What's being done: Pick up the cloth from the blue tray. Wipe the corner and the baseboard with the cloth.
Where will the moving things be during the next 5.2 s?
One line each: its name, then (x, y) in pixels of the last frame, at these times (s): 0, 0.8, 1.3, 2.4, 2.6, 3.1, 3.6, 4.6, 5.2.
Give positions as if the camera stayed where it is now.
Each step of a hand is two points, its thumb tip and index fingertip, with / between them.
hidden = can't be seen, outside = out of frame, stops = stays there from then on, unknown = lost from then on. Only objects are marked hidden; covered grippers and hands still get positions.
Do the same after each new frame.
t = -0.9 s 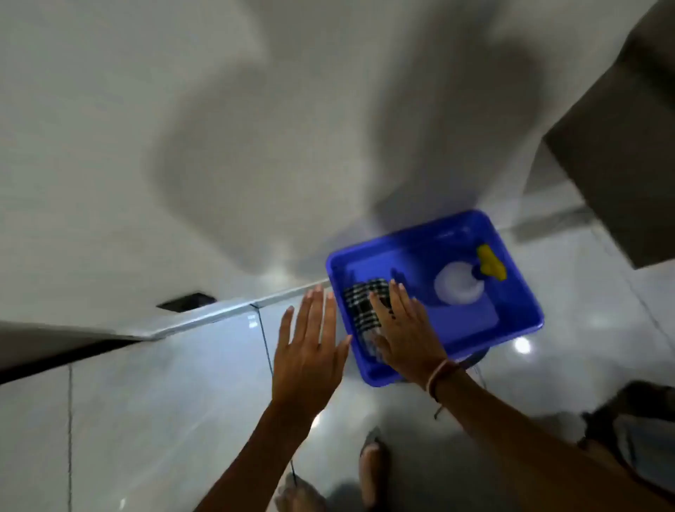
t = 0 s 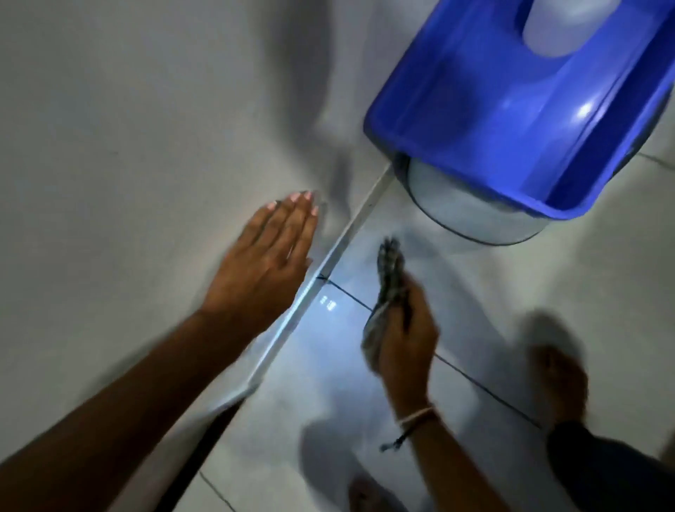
black and white checkered cloth: (385, 304) (373, 203) (364, 220) (331, 274) (329, 276) (310, 309) (284, 347) (293, 335) (327, 280)
left hand: (300, 242)/(294, 202) (326, 215)/(346, 177) (320, 216)/(343, 175) (268, 302)/(248, 269) (261, 326)/(228, 296) (252, 320)/(236, 306) (245, 306)/(243, 294) (242, 306)/(245, 295) (256, 308)/(244, 294)
right hand: (400, 305)/(399, 269) (385, 192)/(390, 183) (365, 204)/(381, 193) (331, 262)/(346, 244) (325, 267)/(345, 250) (301, 305)/(323, 282) (274, 348)/(294, 323) (284, 338)/(302, 315) (328, 265)/(344, 250)

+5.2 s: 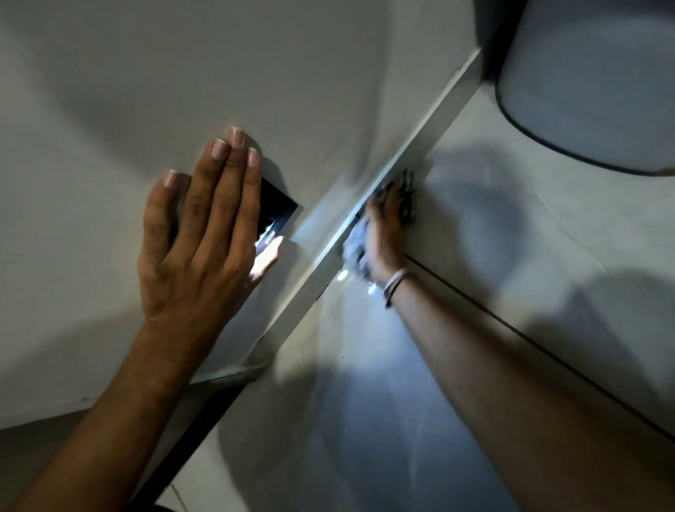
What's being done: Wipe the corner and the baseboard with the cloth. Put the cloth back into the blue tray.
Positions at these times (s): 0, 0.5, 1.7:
black and white checkered cloth: (369, 225) (265, 346) outside
left hand: (254, 219)/(221, 147) (265, 219)/(239, 151) outside
right hand: (373, 198)/(398, 184) (274, 314)/(282, 309) outside

